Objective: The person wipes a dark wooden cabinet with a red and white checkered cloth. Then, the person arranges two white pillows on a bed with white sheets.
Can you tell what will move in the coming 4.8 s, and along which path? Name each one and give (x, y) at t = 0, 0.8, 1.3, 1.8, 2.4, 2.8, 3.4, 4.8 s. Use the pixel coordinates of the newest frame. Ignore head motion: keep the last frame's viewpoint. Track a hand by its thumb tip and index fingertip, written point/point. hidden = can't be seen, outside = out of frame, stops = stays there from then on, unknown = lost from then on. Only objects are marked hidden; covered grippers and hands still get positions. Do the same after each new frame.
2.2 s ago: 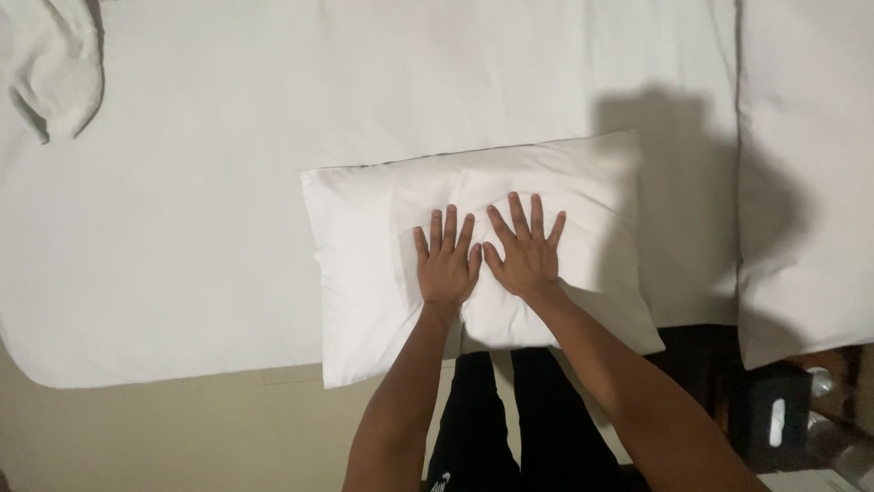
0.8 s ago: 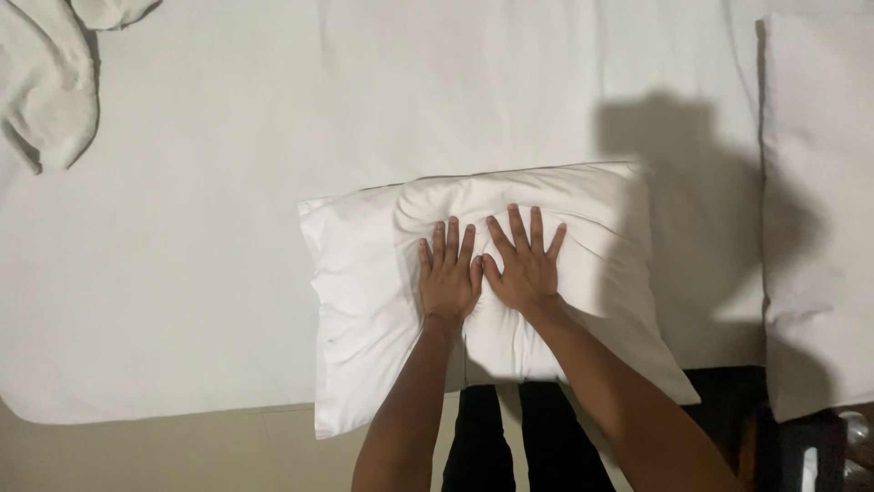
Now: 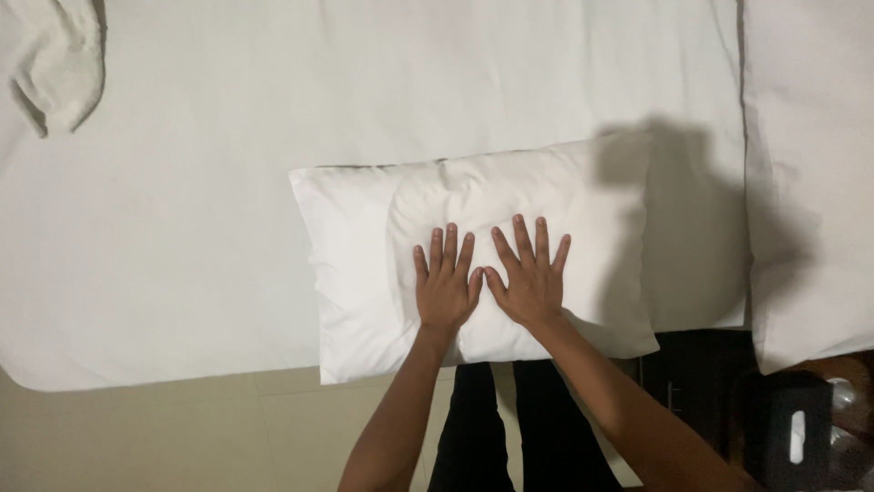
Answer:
white pillow: (481, 260) (483, 256) (477, 251) (468, 248) (524, 217) (571, 178) (651, 90) outside
left hand: (478, 268)/(468, 234) (478, 266)/(471, 238) (483, 277)/(475, 256) (492, 287)/(489, 267) (596, 255)/(594, 231) (733, 200)/(722, 172) outside outside
right hand: (487, 271)/(496, 231) (487, 268)/(489, 233) (494, 274)/(492, 248) (505, 281)/(505, 257) (600, 257)/(607, 230) (712, 201)/(725, 175) outside outside

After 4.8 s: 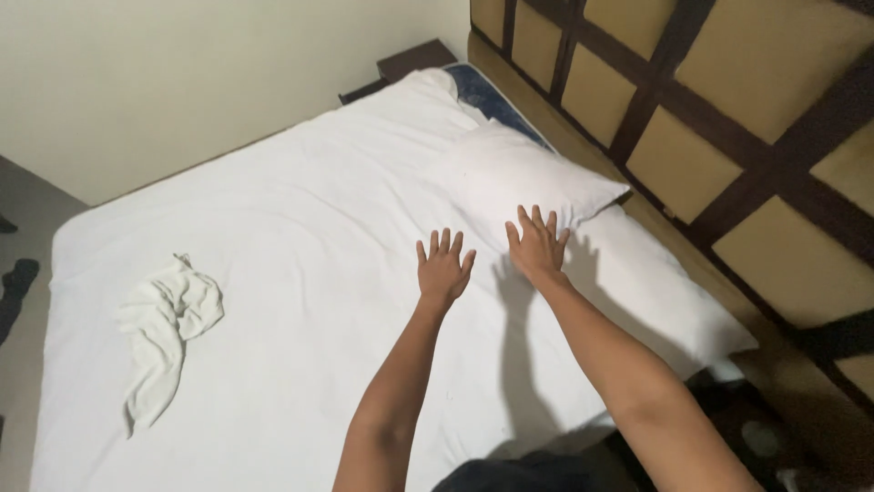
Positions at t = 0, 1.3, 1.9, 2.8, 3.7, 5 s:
left hand: (473, 252)/(459, 232) (429, 479)/(408, 457) outside/(401, 491) outside outside outside
right hand: (508, 226)/(521, 207) (464, 428)/(474, 395) (444, 467)/(449, 428) outside/(397, 487) outside outside

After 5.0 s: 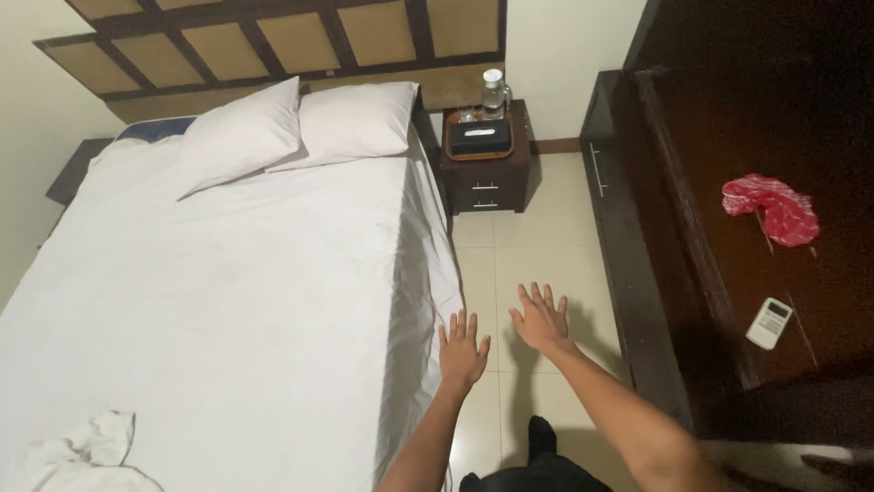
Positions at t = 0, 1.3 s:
left hand: (488, 336)/(473, 313) outside
right hand: (512, 311)/(522, 285) outside/(530, 461)

